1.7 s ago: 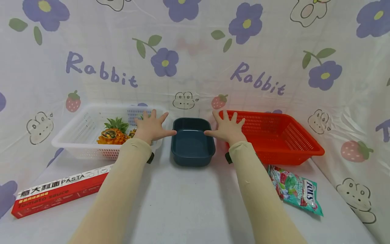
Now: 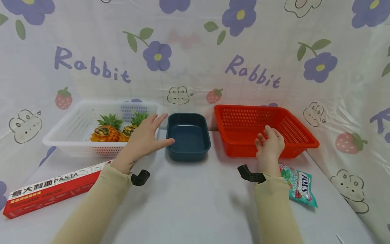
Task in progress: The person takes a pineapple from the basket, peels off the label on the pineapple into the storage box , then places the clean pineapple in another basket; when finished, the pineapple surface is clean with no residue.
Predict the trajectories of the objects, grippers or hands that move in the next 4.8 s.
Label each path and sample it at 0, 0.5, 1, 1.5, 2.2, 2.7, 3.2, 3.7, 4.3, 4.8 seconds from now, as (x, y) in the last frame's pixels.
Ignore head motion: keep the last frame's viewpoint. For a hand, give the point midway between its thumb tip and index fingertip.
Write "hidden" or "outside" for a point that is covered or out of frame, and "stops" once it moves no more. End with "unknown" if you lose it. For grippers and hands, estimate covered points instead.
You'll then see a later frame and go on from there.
small pineapple with green crown: (131, 129) (131, 129) (131, 129) (131, 129) (136, 132) stops
left hand: (177, 126) (164, 125) (155, 119) (151, 123) (148, 130) stops
right hand: (267, 126) (270, 141) stops

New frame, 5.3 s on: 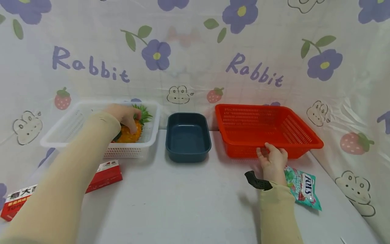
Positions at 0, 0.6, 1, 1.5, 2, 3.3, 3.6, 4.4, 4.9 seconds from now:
small pineapple with green crown: (132, 127) (130, 119) (149, 124) (177, 161) (184, 190) (184, 193) (183, 193) (181, 190) (181, 189)
round black and gold label: hidden (126, 113) (140, 118) (164, 156) (172, 185) hidden hidden (172, 182) (172, 184)
left hand: (146, 126) (143, 117) (157, 125) (178, 162) (184, 188) (187, 185) (187, 185) (172, 171) (176, 181)
right hand: (271, 141) (270, 140) (269, 140) (269, 140) (269, 140) (224, 134) (205, 163) (202, 180) (204, 184)

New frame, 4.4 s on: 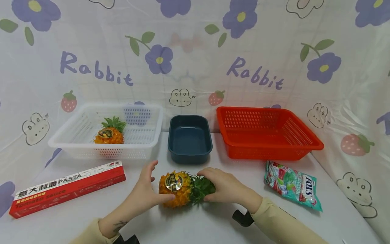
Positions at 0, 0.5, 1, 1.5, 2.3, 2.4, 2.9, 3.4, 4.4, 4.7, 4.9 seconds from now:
small pineapple with green crown: (182, 189) (182, 189) (183, 182) (186, 173) stops
round black and gold label: (174, 182) (174, 184) (175, 174) (178, 166) (180, 164) (180, 164) (179, 163) (179, 163) (187, 136) (189, 128) (195, 130)
left hand: (174, 171) (177, 181) (179, 174) (181, 166) stops
right hand: (204, 181) (205, 184) (207, 177) (208, 170) (203, 154) (200, 149) (184, 151) (182, 156) (194, 132) (200, 129) (201, 130)

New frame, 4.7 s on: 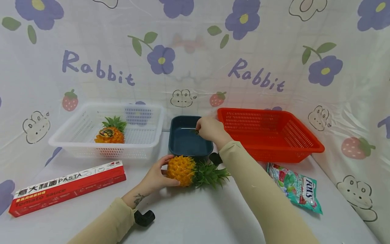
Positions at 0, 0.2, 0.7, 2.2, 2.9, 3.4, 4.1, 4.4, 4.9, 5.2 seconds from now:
small pineapple with green crown: (190, 172) (189, 172) (189, 172) (182, 172) (182, 175) (182, 175) (184, 178) (185, 183) (201, 194) (212, 194)
round black and gold label: (190, 129) (196, 130) (192, 151) stops
left hand: (182, 164) (183, 164) (183, 164) (181, 164) (134, 145) (101, 139) stops
right hand: (201, 130) (202, 131) (200, 132) (179, 168) (179, 169) (179, 169) (175, 171) (177, 178) (200, 197) (211, 197)

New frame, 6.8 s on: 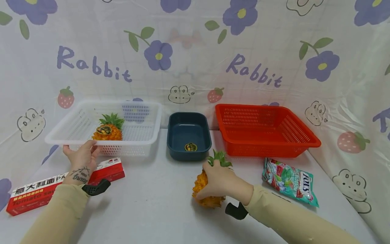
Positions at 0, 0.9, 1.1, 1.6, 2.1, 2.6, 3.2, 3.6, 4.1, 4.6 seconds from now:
small pineapple with green crown: (211, 185) (220, 183) (219, 176) (227, 127) (242, 115) (240, 122) (237, 129) stops
right hand: (203, 177) (212, 179) (213, 173) (224, 129) (239, 118) (237, 123) (234, 129) (233, 130) (236, 125) (238, 114)

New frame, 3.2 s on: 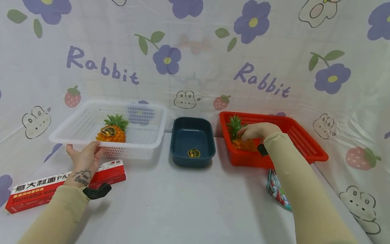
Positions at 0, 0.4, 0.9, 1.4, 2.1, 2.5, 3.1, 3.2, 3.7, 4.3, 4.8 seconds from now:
left hand: (99, 136) (100, 136) (100, 136) (100, 136) (99, 137) (99, 137) (100, 136) (100, 136) (100, 136) (110, 140) (130, 119)
right hand: (239, 137) (239, 138) (242, 133) (244, 122) (276, 132) (280, 150) stops

